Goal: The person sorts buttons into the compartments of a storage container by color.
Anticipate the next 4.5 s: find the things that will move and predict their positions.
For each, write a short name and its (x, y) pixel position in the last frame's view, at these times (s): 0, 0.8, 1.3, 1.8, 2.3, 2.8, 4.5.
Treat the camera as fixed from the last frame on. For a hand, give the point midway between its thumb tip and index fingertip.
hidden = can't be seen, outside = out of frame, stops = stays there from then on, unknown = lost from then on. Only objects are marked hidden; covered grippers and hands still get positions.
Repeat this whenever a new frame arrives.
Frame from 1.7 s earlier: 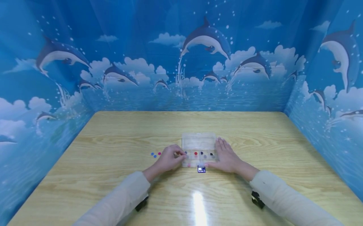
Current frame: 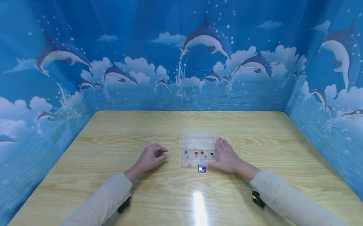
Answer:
left hand: (167, 155) (162, 153) stops

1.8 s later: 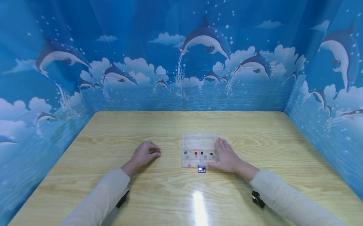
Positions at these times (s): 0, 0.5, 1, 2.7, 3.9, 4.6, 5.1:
pink button: (159, 153) (159, 153) (160, 154) (163, 151) (173, 153) (180, 154) (185, 155)
left hand: (160, 153) (160, 153) (160, 154) (161, 152) (171, 153) (178, 155) (183, 155)

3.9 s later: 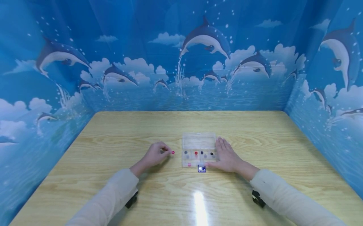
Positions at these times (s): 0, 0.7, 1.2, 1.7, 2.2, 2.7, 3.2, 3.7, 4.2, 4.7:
pink button: (173, 153) (180, 154) (185, 155) (190, 157) (192, 158) (190, 160) stops
left hand: (171, 153) (178, 154) (183, 155) (188, 158) (190, 159) (189, 158) (185, 155) (179, 154) (176, 154) (172, 155)

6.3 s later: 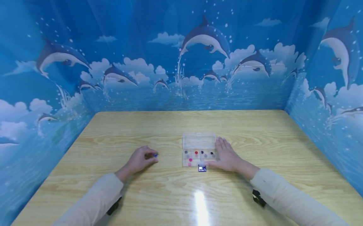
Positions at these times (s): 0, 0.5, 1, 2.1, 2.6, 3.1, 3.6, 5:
blue button: (155, 156) (155, 156) (156, 157) (157, 157) (159, 155) (163, 155) (168, 153) (180, 152)
left hand: (157, 157) (157, 157) (155, 156) (155, 158) (158, 155) (161, 155) (167, 154) (179, 152)

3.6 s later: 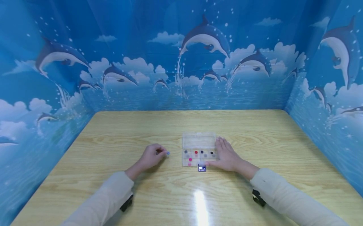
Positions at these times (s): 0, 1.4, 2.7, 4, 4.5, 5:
blue button: (168, 153) (180, 152) (198, 153) (211, 156) (210, 159) (210, 161)
left hand: (166, 154) (178, 151) (196, 153) (209, 156) (210, 157) (203, 154)

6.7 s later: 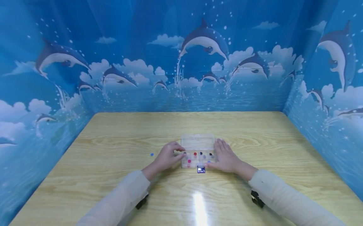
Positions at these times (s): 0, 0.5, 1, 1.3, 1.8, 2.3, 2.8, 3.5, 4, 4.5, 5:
left hand: (185, 154) (179, 154) (174, 154) (168, 153) (163, 152) (159, 153) (156, 154) (153, 154) stops

